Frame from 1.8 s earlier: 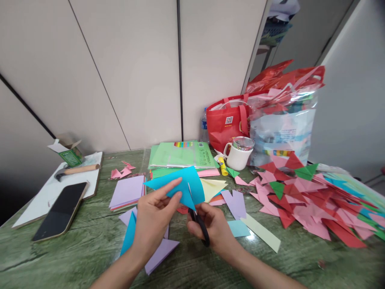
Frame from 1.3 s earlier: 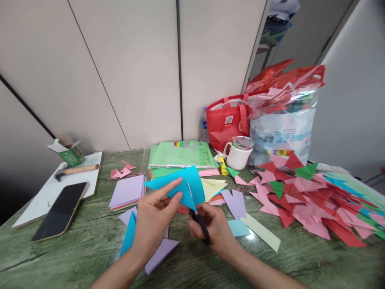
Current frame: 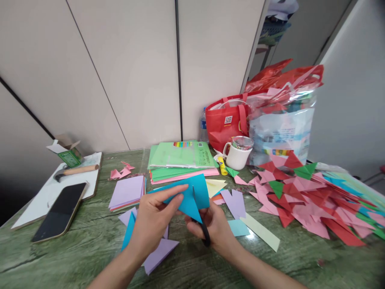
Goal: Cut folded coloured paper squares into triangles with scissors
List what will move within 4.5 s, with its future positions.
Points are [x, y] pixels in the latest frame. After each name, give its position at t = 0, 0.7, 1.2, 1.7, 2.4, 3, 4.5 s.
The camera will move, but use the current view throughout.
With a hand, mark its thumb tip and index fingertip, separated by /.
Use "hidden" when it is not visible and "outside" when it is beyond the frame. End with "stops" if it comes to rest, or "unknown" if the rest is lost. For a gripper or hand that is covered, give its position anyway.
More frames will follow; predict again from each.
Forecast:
left hand: [186, 197]/[188, 186] [185, 196]/[188, 185] [185, 195]/[188, 185] [186, 196]/[188, 186] [185, 195]/[187, 185] [188, 197]/[190, 187] [191, 200]/[195, 190]

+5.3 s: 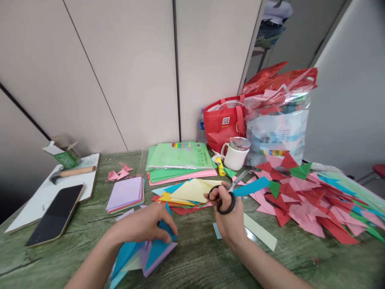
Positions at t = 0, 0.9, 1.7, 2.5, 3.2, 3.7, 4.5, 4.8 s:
black-handled scissors: [227, 193] [203, 196] [199, 215] [189, 223] [190, 224] [188, 223] stops
blue paper strip: [251, 187] [238, 194] stops
pale yellow folded paper triangle: [192, 191] [192, 191] [165, 175] [166, 181] stops
left hand: [171, 238]/[179, 235] [186, 224]/[185, 230] [174, 181]/[176, 190] [179, 189]/[179, 176] [179, 192]/[181, 180] [179, 192]/[181, 180] [179, 191]/[179, 176] [178, 190]/[178, 175]
right hand: [218, 186]/[219, 188] [201, 200]/[200, 195] [188, 215]/[190, 205] [180, 240]/[176, 220] [180, 242]/[177, 222] [179, 242]/[177, 222] [178, 238]/[179, 226] [179, 237]/[180, 226]

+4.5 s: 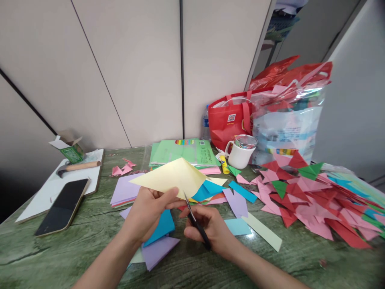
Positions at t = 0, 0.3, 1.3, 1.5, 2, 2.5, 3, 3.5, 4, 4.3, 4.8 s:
black-handled scissors: [192, 217] [192, 216] [193, 216] [194, 217] [194, 216] [194, 216] [194, 215] [196, 216] [200, 213] [197, 213] [196, 214]
pale yellow folded paper triangle: [171, 177] [171, 178] [174, 180] [176, 181] [177, 183] [177, 182] [176, 182] [176, 180] [183, 173] [180, 175] [180, 176]
left hand: [183, 187]/[183, 172] [182, 186]/[182, 171] [187, 191]/[187, 177] [189, 192]/[187, 177] [190, 194]/[189, 179] [190, 193]/[188, 179] [190, 194]/[189, 184] [189, 193]/[192, 188] [189, 194]/[193, 181] [187, 193]/[190, 182] [183, 191]/[184, 180]
right hand: [182, 234]/[182, 222] [182, 232]/[183, 222] [181, 232]/[184, 216] [181, 232]/[187, 220] [181, 232]/[187, 221] [182, 231]/[187, 219] [182, 230]/[186, 219] [184, 223]/[187, 217] [187, 218]/[190, 213] [185, 223]/[188, 215] [184, 224]/[188, 216]

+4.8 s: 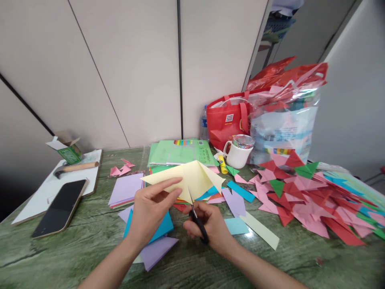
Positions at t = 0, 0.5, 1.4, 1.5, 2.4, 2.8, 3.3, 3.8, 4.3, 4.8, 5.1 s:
black-handled scissors: [194, 214] [193, 213] [195, 214] [195, 214] [197, 217] [198, 217] [201, 219] [202, 218] [202, 219] [203, 219] [198, 217]
pale yellow folded paper triangle: [178, 177] [181, 183] [182, 185] [182, 185] [183, 184] [183, 185] [184, 191] [184, 190] [184, 191] [185, 191] [183, 187]
left hand: [181, 191]/[181, 180] [183, 194]/[185, 180] [185, 196]/[184, 181] [185, 196]/[184, 181] [187, 195]/[186, 179] [186, 197]/[187, 180] [192, 201]/[191, 185] [192, 201]/[192, 184] [191, 201]/[192, 185] [191, 202]/[192, 186] [187, 196]/[187, 181]
right hand: [182, 224]/[186, 216] [183, 239]/[182, 221] [184, 225]/[188, 217] [184, 225]/[188, 217] [184, 221]/[187, 215] [183, 222]/[188, 216] [185, 221]/[192, 211] [186, 222]/[191, 212] [186, 219]/[195, 212] [184, 218]/[194, 214] [182, 223]/[189, 215]

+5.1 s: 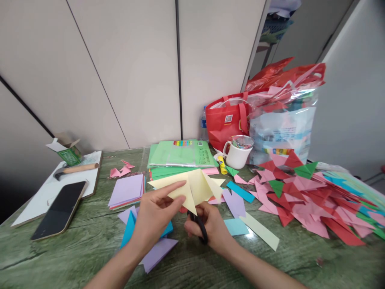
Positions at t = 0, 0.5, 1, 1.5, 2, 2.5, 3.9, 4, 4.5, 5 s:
black-handled scissors: [197, 218] [193, 222] [195, 218] [199, 217] [200, 217] [200, 217] [188, 237] [190, 239] [218, 215] [222, 208]
pale yellow folded paper triangle: [182, 189] [179, 190] [183, 191] [187, 195] [188, 195] [189, 194] [144, 230] stops
pale yellow folded paper piece with flap: hidden hidden hidden [204, 187] [204, 187] [205, 187] [204, 220] [204, 220] [204, 220] [204, 233]
left hand: [186, 197]/[186, 182] [179, 191]/[182, 183] [183, 194]/[187, 187] [187, 199]/[193, 188] [187, 199]/[193, 191] [189, 200]/[195, 192] [136, 216]/[138, 204] [124, 214]/[124, 211] [176, 220]/[182, 220] [202, 218]/[201, 211]
right hand: [182, 224]/[189, 216] [181, 235]/[178, 204] [184, 230]/[183, 222] [184, 227]/[190, 221] [185, 225]/[193, 221] [184, 225]/[196, 223] [172, 248]/[179, 243] [176, 252]/[182, 244] [213, 211]/[208, 203] [213, 209]/[216, 202]

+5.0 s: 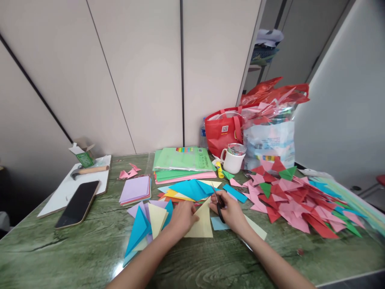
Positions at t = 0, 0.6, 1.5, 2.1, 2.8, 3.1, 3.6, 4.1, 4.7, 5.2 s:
black-handled scissors: [218, 204] [211, 194] [201, 199] [208, 191] [210, 189] [210, 188] [191, 213] stops
pale yellow folded paper piece with flap: [202, 222] [197, 211] [190, 215] [190, 192] [191, 189] [180, 180] stops
left hand: [201, 212]/[200, 207] [103, 187]/[93, 183] [106, 185]/[85, 184] [189, 189]/[189, 202] [190, 196]/[191, 186] [184, 190]/[181, 179] [179, 189]/[174, 176] [184, 191]/[178, 179] stops
right hand: [210, 204]/[213, 199] [200, 197]/[206, 194] [189, 204]/[195, 198] [195, 197]/[198, 185] [200, 193]/[202, 184] [199, 194]/[200, 186] [183, 229]/[183, 216] [185, 229]/[184, 215] [183, 226]/[185, 216] [181, 225]/[185, 218]

